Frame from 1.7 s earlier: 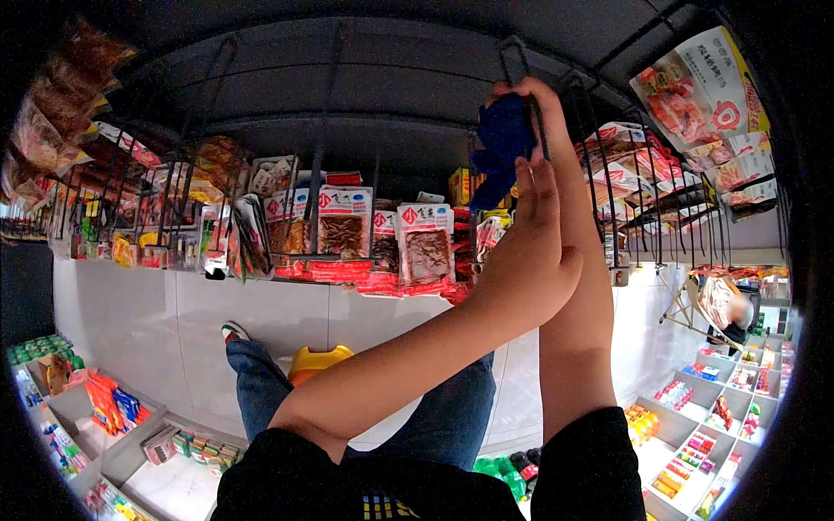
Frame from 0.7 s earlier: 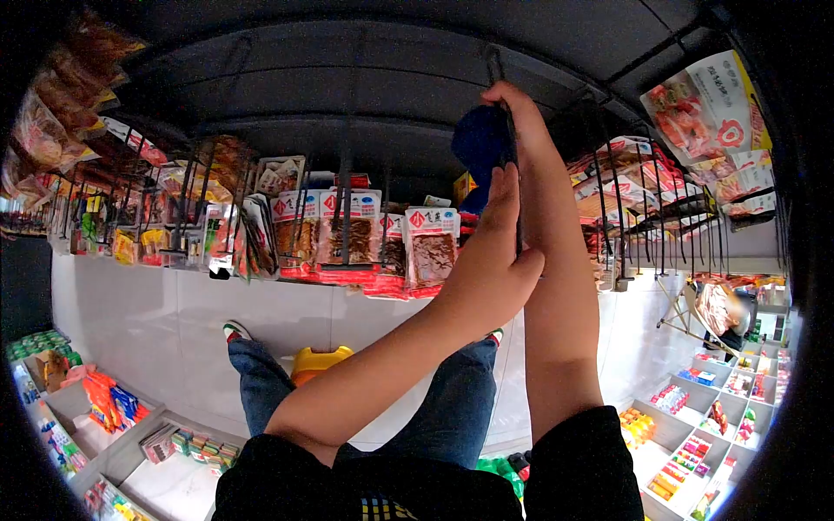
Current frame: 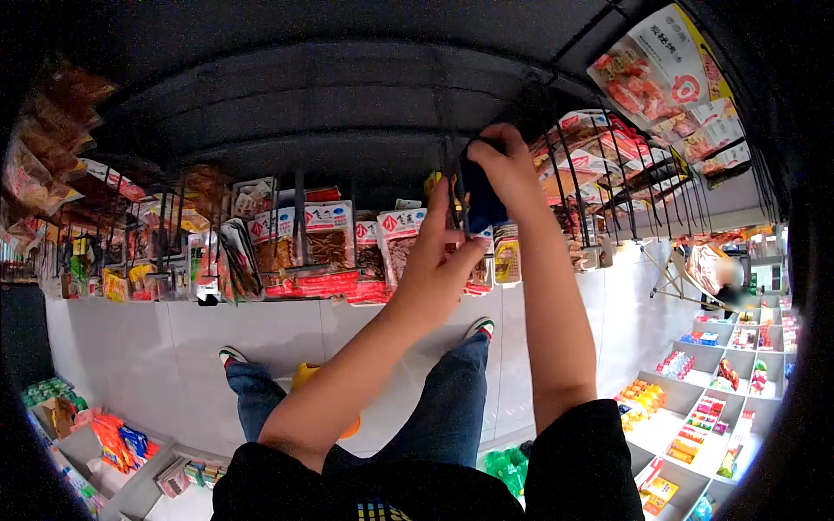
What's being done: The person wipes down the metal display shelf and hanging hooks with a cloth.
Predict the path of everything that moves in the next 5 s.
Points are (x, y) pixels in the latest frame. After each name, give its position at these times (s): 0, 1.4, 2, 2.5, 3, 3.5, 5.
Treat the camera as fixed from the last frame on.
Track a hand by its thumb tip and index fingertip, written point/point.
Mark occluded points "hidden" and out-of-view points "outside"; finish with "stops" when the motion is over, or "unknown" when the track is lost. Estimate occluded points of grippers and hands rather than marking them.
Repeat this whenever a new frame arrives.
blue cleaning cloth: (483, 185) (543, 81) (565, 116) (563, 127) (548, 104) (596, 160) (571, 164)
left hand: (482, 244)/(444, 187) (477, 238)/(443, 180) (478, 235)/(444, 179) (488, 238)/(449, 178) (478, 241)/(449, 180) (483, 239)/(456, 178) (588, 233)/(573, 202)
right hand: (477, 137)/(480, 131) (543, 68)/(542, 57) (578, 101)/(573, 75) (571, 88)/(555, 62) (550, 76)/(531, 54) (583, 106)/(580, 108) (542, 130)/(538, 122)

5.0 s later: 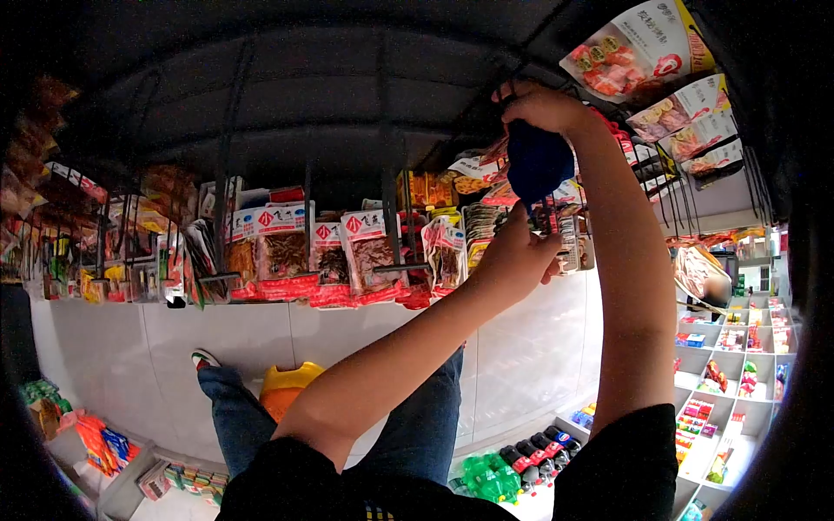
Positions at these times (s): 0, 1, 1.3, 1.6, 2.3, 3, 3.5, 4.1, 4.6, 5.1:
blue cleaning cloth: (537, 159) (495, 105) (525, 100) (488, 77) (525, 197) (556, 287) (725, 91) hidden outside outside
left hand: (557, 236)/(540, 202) (511, 274)/(478, 213) (426, 308)/(421, 270) (411, 350)/(411, 325) (313, 404)/(315, 386) (305, 387)/(307, 372) (311, 387)/(311, 371) (323, 399)/(321, 383) (304, 405)/(301, 386) (307, 412)/(304, 393)
right hand: (503, 121)/(500, 113) (489, 57)/(488, 37) (543, 51)/(543, 39) (490, 65)/(495, 39) (532, 194)/(530, 166) (583, 302)/(600, 245) unknown

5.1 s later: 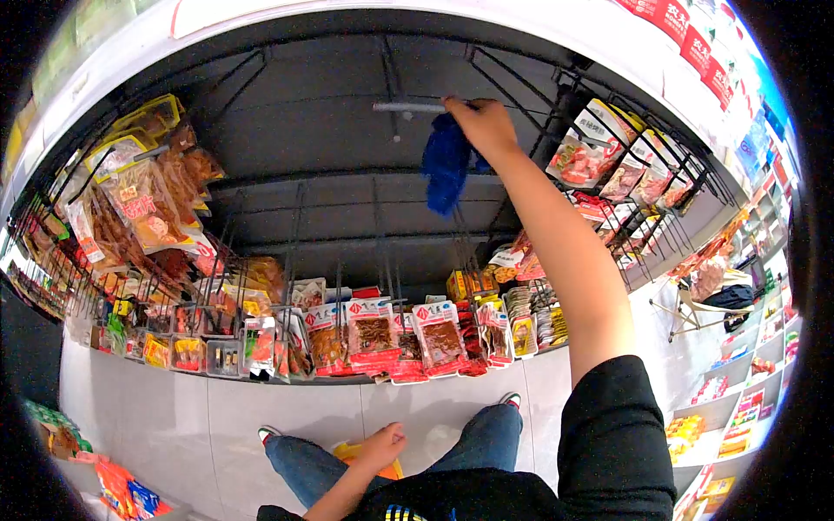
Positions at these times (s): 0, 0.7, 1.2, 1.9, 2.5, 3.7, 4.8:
blue cleaning cloth: (448, 159) (449, 128) (532, 112) (537, 264) (435, 366) (446, 83) (418, 164)
left hand: (404, 437)/(400, 427) (406, 442)/(399, 430) (404, 437)/(401, 424) (421, 404)/(422, 384) (413, 372)/(406, 359) (419, 414)/(430, 392) (437, 429)/(446, 416)
right hand: (455, 94)/(476, 106) (476, 56)/(484, 58) (525, 46)/(531, 28) (563, 232)/(542, 207) (474, 359)/(455, 339) (451, 63)/(470, 38) (400, 153)/(418, 134)

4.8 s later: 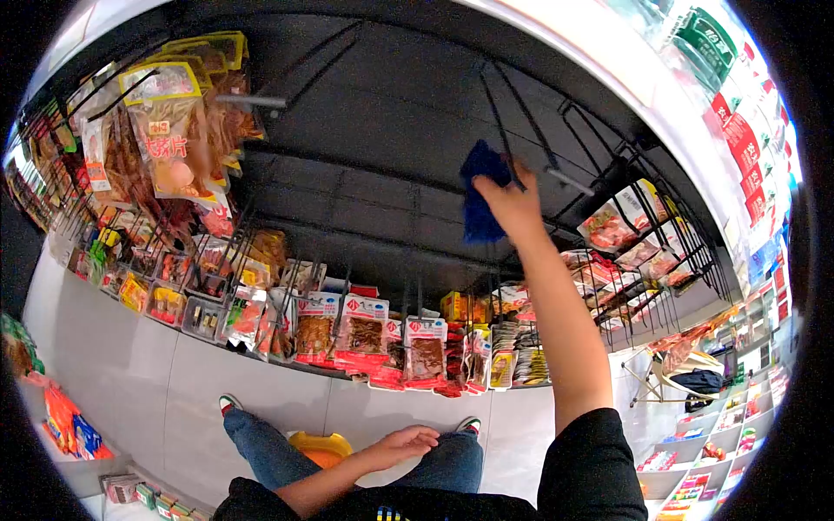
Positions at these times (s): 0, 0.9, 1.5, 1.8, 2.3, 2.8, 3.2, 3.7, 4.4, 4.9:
blue cleaning cloth: (483, 190) (413, 21) (292, 146) (248, 18) (319, 4) (273, 184) (251, 72) (321, 33) (318, 346) (368, 428)
left hand: (424, 444)/(434, 433) (375, 442)/(384, 429) (357, 444)/(365, 429) (342, 437)/(350, 422) (330, 423)/(339, 407) (334, 431)/(340, 415) (343, 421)/(347, 404) (345, 422)/(350, 406) (343, 428)/(347, 413) (351, 405)/(366, 408)
right hand: (473, 176)/(489, 161) (384, 46)/(387, 9) (276, 110)/(306, 83) (258, 19)/outside (313, 27)/outside (266, 167)/(275, 137) (252, 76)/(229, 48) (312, 23)/outside (318, 345)/(316, 321) (349, 415)/(354, 404)

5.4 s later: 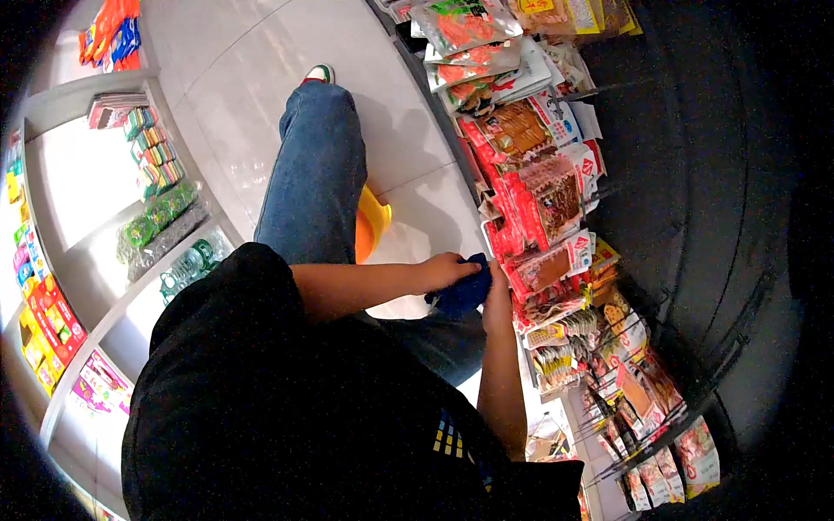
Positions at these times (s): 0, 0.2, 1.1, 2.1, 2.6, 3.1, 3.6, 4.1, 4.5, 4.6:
blue cleaning cloth: (463, 287) (449, 283) hidden (373, 272) (371, 258) (350, 279) (361, 290) (393, 293) (471, 357) (504, 370)
yellow and orange plastic stool: (369, 227) (369, 227) (353, 249) (359, 247) (362, 246) (363, 239) stops
left hand: (479, 263)/(467, 271) (467, 276)/(458, 274) (386, 288)/(379, 289) (394, 267)/(386, 252) (395, 256)/(391, 242) (383, 276)/(398, 260) (370, 258)/(391, 259) (402, 276)/(421, 261) (421, 260)/(433, 249) (417, 237)/(430, 228)
right hand: (499, 253)/(476, 260) (438, 231)/(447, 224) (349, 259)/(358, 218) (354, 227)/(374, 205) (363, 229)/(378, 213) (410, 294)/(397, 264) (347, 316)/(373, 295) (371, 312)/(417, 286) (466, 355)/(508, 363) (501, 368)/(534, 378)

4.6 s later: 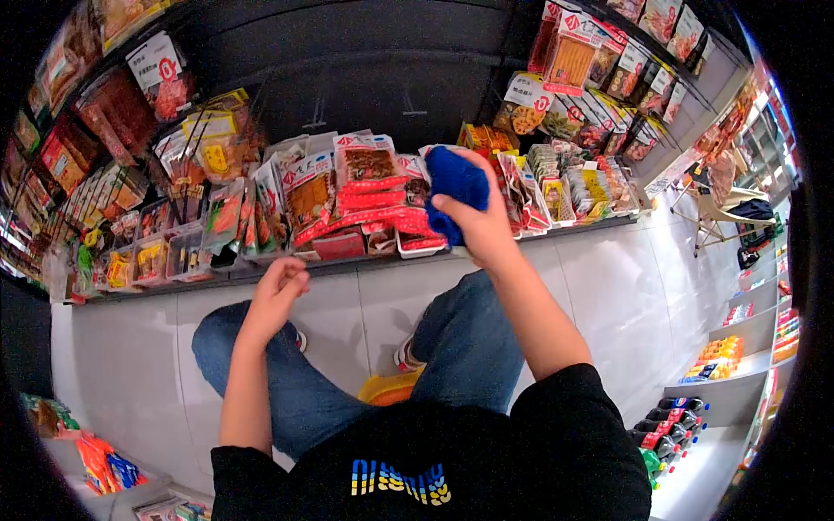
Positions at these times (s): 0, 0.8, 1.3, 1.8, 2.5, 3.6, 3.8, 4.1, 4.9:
blue cleaning cloth: (456, 193) (506, 58) (478, 49) (468, 63) (497, 107) (457, 55) (466, 57) (471, 56) (505, 77)
left hand: (298, 279)/(299, 268) (329, 247)/(328, 243) (331, 246)/(326, 241) (335, 260)/(332, 253) (329, 273)/(326, 262) (317, 269)/(315, 258) (320, 261)/(318, 250) (317, 261)/(316, 249) (318, 272)/(321, 261)
right hand: (445, 193)/(466, 152) (495, 51)/(505, 42) (476, 57)/(473, 46) (474, 69)/(465, 61) (500, 112)/(496, 102) (464, 57)/(455, 39) (470, 62)/(464, 44) (473, 60)/(468, 46) (485, 63)/(502, 62)

